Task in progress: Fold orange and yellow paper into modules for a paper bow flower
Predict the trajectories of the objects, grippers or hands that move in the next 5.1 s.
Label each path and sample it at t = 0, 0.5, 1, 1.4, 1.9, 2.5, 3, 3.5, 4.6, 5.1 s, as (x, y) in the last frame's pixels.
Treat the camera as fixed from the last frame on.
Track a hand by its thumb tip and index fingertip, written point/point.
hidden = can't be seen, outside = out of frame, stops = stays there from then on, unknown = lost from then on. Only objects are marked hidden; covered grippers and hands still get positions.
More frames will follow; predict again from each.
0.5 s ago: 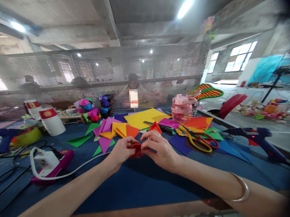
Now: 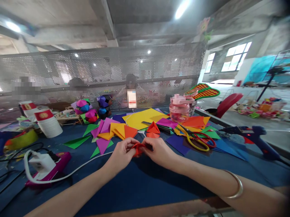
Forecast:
folded orange paper module: (138, 149) (138, 148) (140, 144) (140, 144) (139, 145) (142, 148) (143, 147) (138, 142) (154, 121) hidden
left hand: (141, 144)/(141, 142) (141, 149)/(140, 146) (139, 149)/(137, 145) (139, 149)/(137, 146) (141, 152)/(139, 149) (143, 156)/(141, 153) (143, 156)/(140, 155) (137, 150)/(134, 146) (133, 142)/(131, 139) (129, 139)/(128, 133)
right hand: (142, 147)/(143, 150) (142, 148)/(142, 150) (144, 144)/(142, 144) (143, 144)/(141, 147) (143, 147)/(139, 148) (145, 150)/(141, 149) (144, 147)/(143, 149) (142, 143)/(141, 146) (159, 123)/(157, 121) (159, 128)/(162, 122)

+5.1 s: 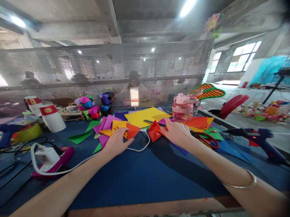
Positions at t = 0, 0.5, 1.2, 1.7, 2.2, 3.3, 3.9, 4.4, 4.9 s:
orange paper sheet: (132, 130) (130, 129) (144, 133) (142, 143) (144, 156) (147, 157) (148, 160) (146, 157) (144, 156)
left hand: (132, 136)/(130, 130) (128, 133)/(126, 128) (132, 137)/(137, 128) (139, 138)/(137, 130) (141, 150)/(142, 140) (143, 172)/(150, 168) (148, 175)/(151, 176) (150, 173)/(148, 177) (142, 165)/(140, 173)
right hand: (162, 126)/(165, 121) (157, 128)/(156, 120) (149, 139)/(144, 130) (149, 144)/(145, 151) (150, 164)/(153, 160) (156, 177)/(153, 173) (158, 180)/(156, 186) (156, 172)/(159, 180) (153, 162)/(158, 170)

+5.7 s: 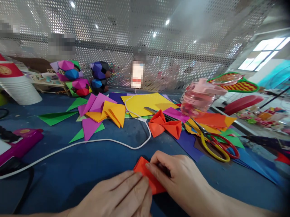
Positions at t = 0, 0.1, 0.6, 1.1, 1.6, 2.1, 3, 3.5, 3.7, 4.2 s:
left hand: (138, 193)/(149, 189) (141, 196)/(153, 190) (141, 195)/(153, 189) (151, 205)/(153, 187) (150, 207)/(152, 187) (153, 200)/(156, 180) unknown
right hand: (148, 164)/(153, 173) (149, 164)/(153, 172) (148, 162)/(153, 170) (148, 162)/(155, 171) (147, 161)/(155, 169) (149, 164)/(152, 160) (151, 166)/(146, 152) (153, 166)/(153, 154) (150, 166)/(149, 157) (153, 172)/(156, 175)

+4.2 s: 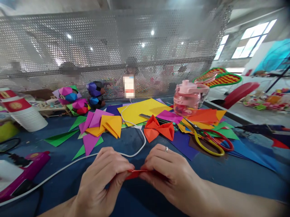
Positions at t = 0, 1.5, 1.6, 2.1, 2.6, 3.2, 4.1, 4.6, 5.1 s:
orange paper sheet: (137, 174) (140, 190) (141, 188) (144, 187) (143, 188) (143, 188) (142, 190) (139, 190) (144, 188)
left hand: (125, 167)/(133, 173) (135, 169)/(136, 178) (132, 167)/(135, 171) outside/(147, 207) outside/(148, 216) outside/(154, 216) outside outside outside/(145, 216)
right hand: (141, 174)/(144, 177) (144, 167)/(146, 175) stops

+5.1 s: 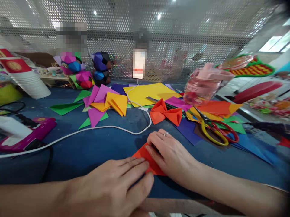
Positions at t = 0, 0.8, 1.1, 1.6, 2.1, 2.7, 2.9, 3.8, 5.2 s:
orange paper sheet: (149, 161) (143, 160) (146, 161) (151, 163) (151, 163) (140, 150) (138, 147) (142, 152) (146, 153)
left hand: (141, 206)/(150, 182) (140, 176)/(142, 175) (136, 176)/(134, 186) (138, 172)/(144, 174) (136, 178)/(142, 175) (138, 156)/(132, 162) (138, 153)/(135, 163) (139, 181)/(145, 173) (139, 179)/(148, 173)
right hand: (149, 144)/(151, 151) (146, 142)/(138, 133) (130, 140)/(125, 137) (158, 141)/(151, 137) (148, 145)/(150, 145) (144, 134)/(147, 137) (143, 137)/(144, 136) (145, 164)/(154, 159) (163, 153)/(169, 150)

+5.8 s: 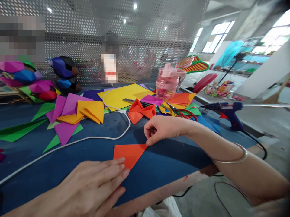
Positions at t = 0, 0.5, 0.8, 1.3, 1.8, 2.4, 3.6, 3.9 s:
orange paper sheet: (128, 155) (131, 154) (128, 156) (128, 156) (128, 157) (123, 162) (131, 157) (127, 158)
left hand: (120, 185)/(130, 174) (117, 182)/(130, 172) (115, 177)/(129, 171) (119, 182)/(132, 172) (107, 187)/(125, 176) (77, 205)/(104, 188) (132, 168)/(114, 191) (121, 174)/(108, 188)
right hand: (149, 146)/(151, 141) (146, 144)/(146, 140) (133, 156)/(129, 162) (136, 156)/(130, 163) (134, 159)/(129, 163) (133, 159)/(128, 164) (137, 159)/(131, 162) (136, 159)/(131, 162)

